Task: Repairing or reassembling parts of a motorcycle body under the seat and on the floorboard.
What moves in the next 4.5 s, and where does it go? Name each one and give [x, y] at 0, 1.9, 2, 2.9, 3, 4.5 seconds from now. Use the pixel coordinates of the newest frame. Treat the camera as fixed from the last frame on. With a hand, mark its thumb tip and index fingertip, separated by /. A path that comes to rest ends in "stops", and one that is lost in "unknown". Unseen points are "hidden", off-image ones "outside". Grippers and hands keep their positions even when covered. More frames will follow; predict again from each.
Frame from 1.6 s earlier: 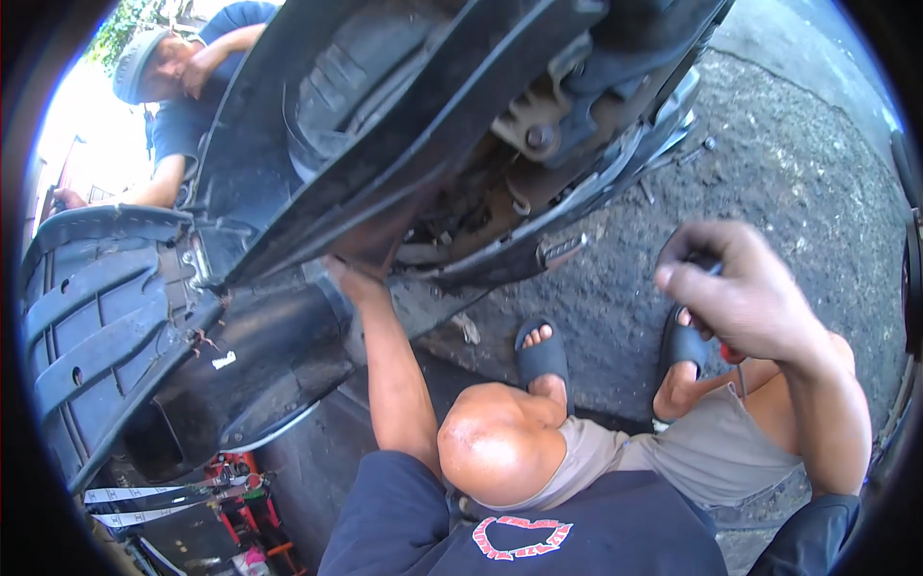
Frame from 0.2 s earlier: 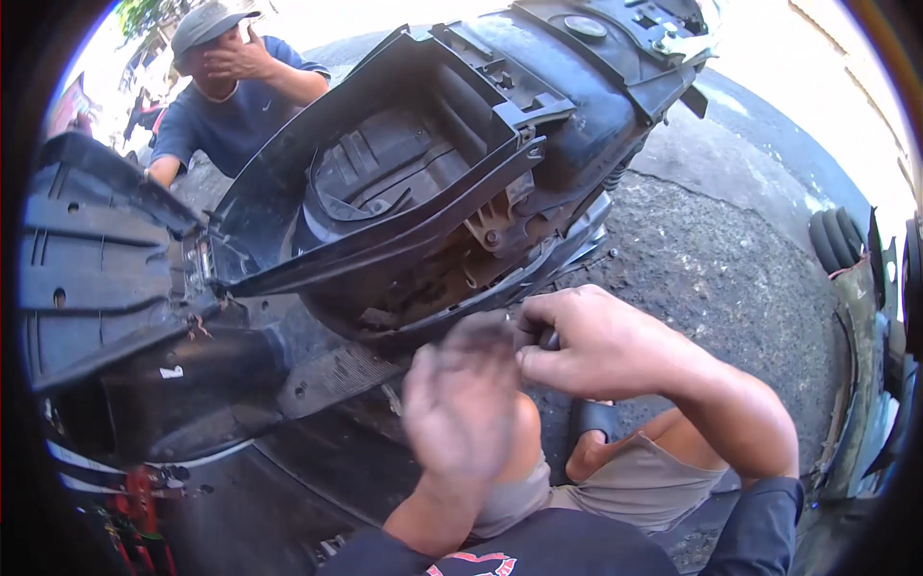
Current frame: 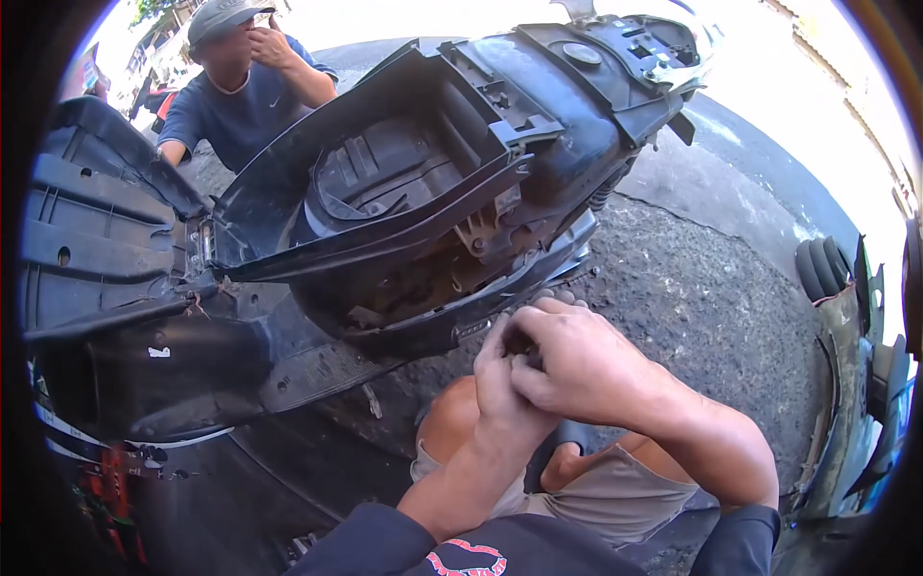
red and black screwdriver: [528, 356] [682, 365] [681, 363] [593, 268] [592, 266] [589, 252]
small dark screw: hidden [587, 336] [586, 334] [513, 166] [512, 164] [520, 163]
left hand: [501, 314]/[547, 297] [571, 324]/[597, 329] [571, 323]/[596, 327] [502, 172]/[534, 167] [502, 172]/[535, 166] [488, 188]/[470, 185]
right hand: [527, 365]/[524, 342] [761, 373]/[768, 345] [760, 375]/[765, 348] [600, 314]/[620, 276] [600, 312]/[620, 275] [607, 287]/[629, 261]

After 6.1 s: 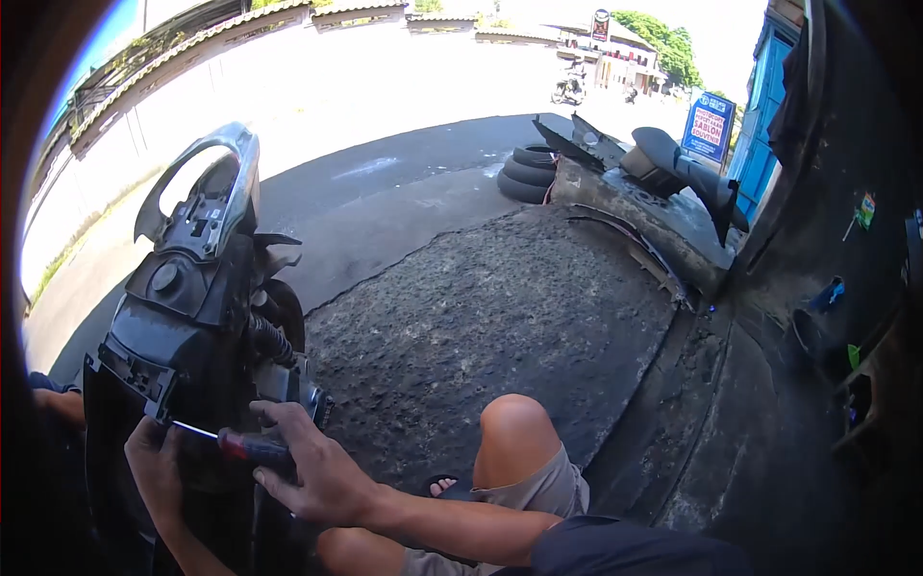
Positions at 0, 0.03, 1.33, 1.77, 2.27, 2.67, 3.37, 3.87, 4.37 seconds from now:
red and black screwdriver: [235, 444] [235, 443] [252, 427] [254, 413] [270, 380] [278, 365] [310, 433] [287, 575] [281, 566]
left hand: [174, 428]/[174, 429] [175, 427]/[174, 429] [176, 414]/[179, 424] [175, 407]/[181, 422] [176, 411]/[182, 421] [184, 418]/[187, 419] outside/[259, 571] outside/[235, 543] outside
right hand: [255, 452]/[259, 400] [255, 454]/[259, 400] [281, 440]/[274, 408] [279, 435]/[251, 389] [297, 402]/[282, 366] [302, 387]/[283, 356] [322, 456]/[303, 430] outside/[278, 568] [299, 575]/[275, 572]

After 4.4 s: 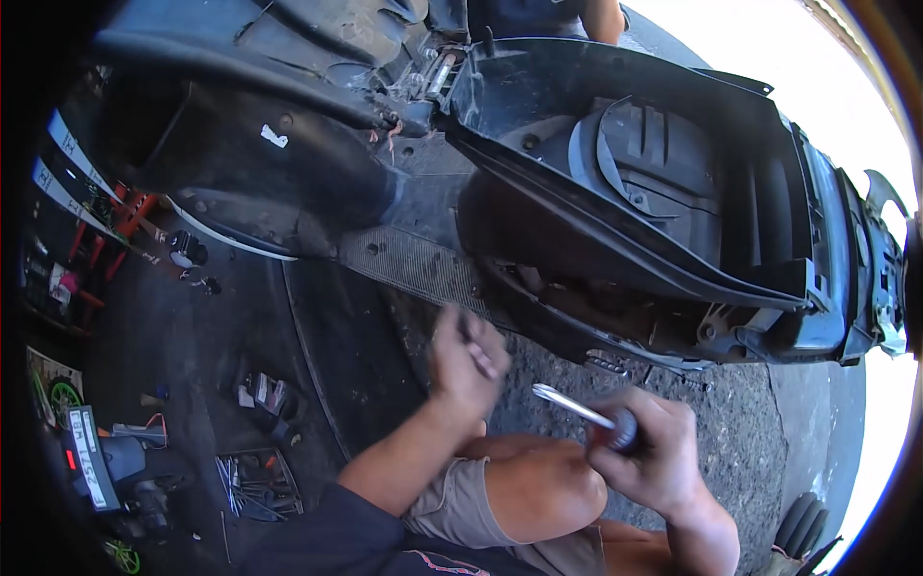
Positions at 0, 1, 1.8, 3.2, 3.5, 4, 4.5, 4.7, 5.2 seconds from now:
red and black screwdriver: [606, 423] hidden [810, 127] [778, 127] [760, 121] [756, 120] [754, 137] [752, 142] [749, 135]
left hand: [451, 292]/[470, 322] [448, 206]/[440, 219] [800, 201]/[790, 214] [729, 123]/[707, 120] [725, 129]/[710, 129] [733, 136]/[722, 138] [749, 143]/[738, 147] [752, 143]/[741, 146] [758, 128]/[746, 129]
right hand: [592, 443]/[598, 414] [624, 472]/[630, 454] [865, 218]/[850, 243] [790, 128]/[784, 137] [778, 122]/[767, 131] [776, 118]/[768, 131] [777, 140]/[766, 145] [779, 145]/[769, 152] [776, 135]/[769, 148]

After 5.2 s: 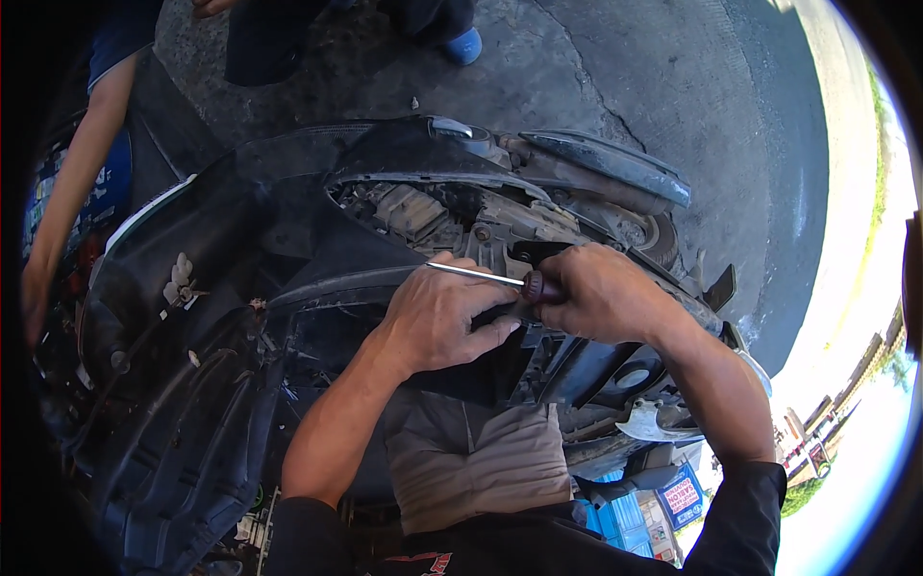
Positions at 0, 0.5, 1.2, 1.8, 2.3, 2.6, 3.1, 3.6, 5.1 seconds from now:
red and black screwdriver: [526, 285] [528, 280] [540, 267] [542, 270] [543, 272] [639, 186] [623, 236] [610, 230] [551, 215]
left hand: [508, 323]/[510, 299] [495, 320]/[503, 282] [497, 306]/[499, 273] [504, 309]/[506, 281] [516, 322]/[521, 309] [523, 318]/[524, 309] [527, 316]/[527, 303] [527, 317]/[527, 301] [523, 316]/[513, 299]
right hand: [552, 311]/[555, 295] [552, 310]/[550, 293] [555, 307]/[555, 286] [552, 311]/[556, 291] [551, 310]/[563, 283] [661, 232]/[658, 180] [666, 223]/[645, 180] [648, 219]/[619, 181] [539, 194]/[544, 145]

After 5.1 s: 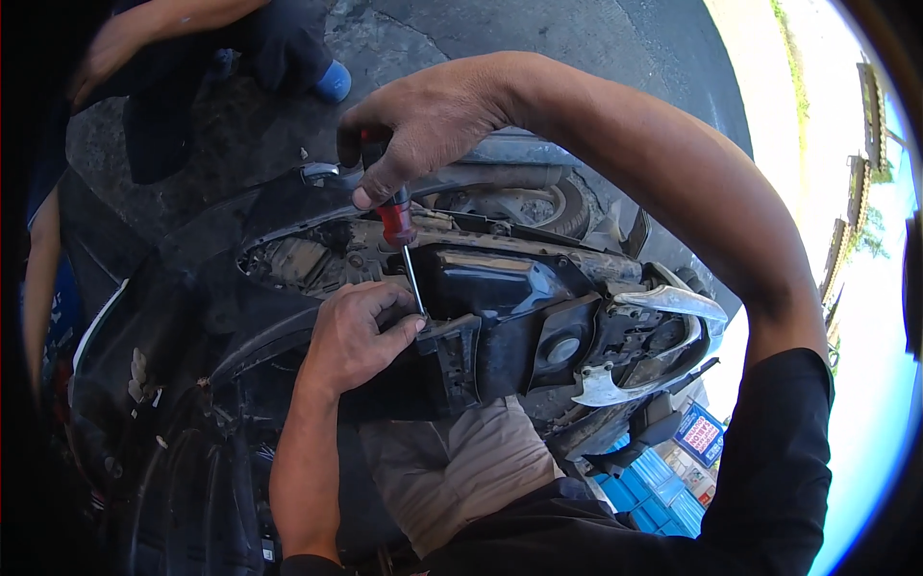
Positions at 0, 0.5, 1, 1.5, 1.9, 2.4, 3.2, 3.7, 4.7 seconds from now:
red and black screwdriver: [397, 222] [393, 226] [413, 260] [421, 218] [429, 216] [427, 215] [423, 220] [423, 224] [421, 235]
small metal screw: [425, 318] [423, 322] [428, 322] [416, 315] [421, 315] [414, 321] [410, 330] hidden hidden
left hand: [417, 325]/[405, 311] [422, 333]/[400, 311] [423, 337]/[406, 312] [432, 339]/[411, 308] [434, 337]/[414, 309] [437, 332]/[418, 305] [452, 321]/[424, 303] [459, 321]/[417, 310] [457, 308]/[428, 314]
right hand: [365, 209]/[380, 159] [348, 209]/[369, 171] [400, 240]/[397, 217] [432, 180]/[423, 164] [438, 179]/[423, 161] [431, 195]/[422, 176] [402, 197]/[424, 162] [391, 194]/[423, 171] [454, 219]/[414, 202]

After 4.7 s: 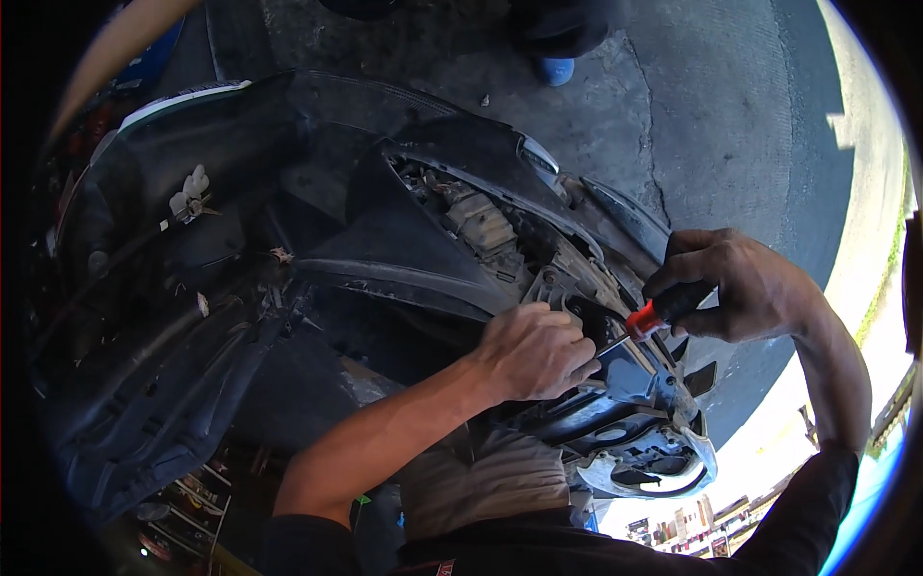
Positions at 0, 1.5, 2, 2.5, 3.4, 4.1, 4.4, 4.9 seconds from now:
red and black screwdriver: [645, 321] [650, 324] [720, 279] [683, 461] outside [666, 436] [644, 429] [384, 471]
black hinged motorcycle seat: [151, 396] [151, 396] [151, 396] [104, 321] [574, 242] stops
left hand: [594, 369]/[570, 357] [586, 335]/[589, 314] [495, 307]/[497, 296] [164, 366]/[169, 337] [371, 408]/[377, 408] [361, 437]/[371, 433] [363, 450]/[368, 449] [328, 429]/[336, 430]
right hand: [675, 332]/[659, 296] [680, 327]/[670, 299] [741, 292]/[740, 274] [498, 496]/[497, 494] outside [641, 432]/[664, 414] [620, 423]/[634, 414] [382, 483]/[390, 467]

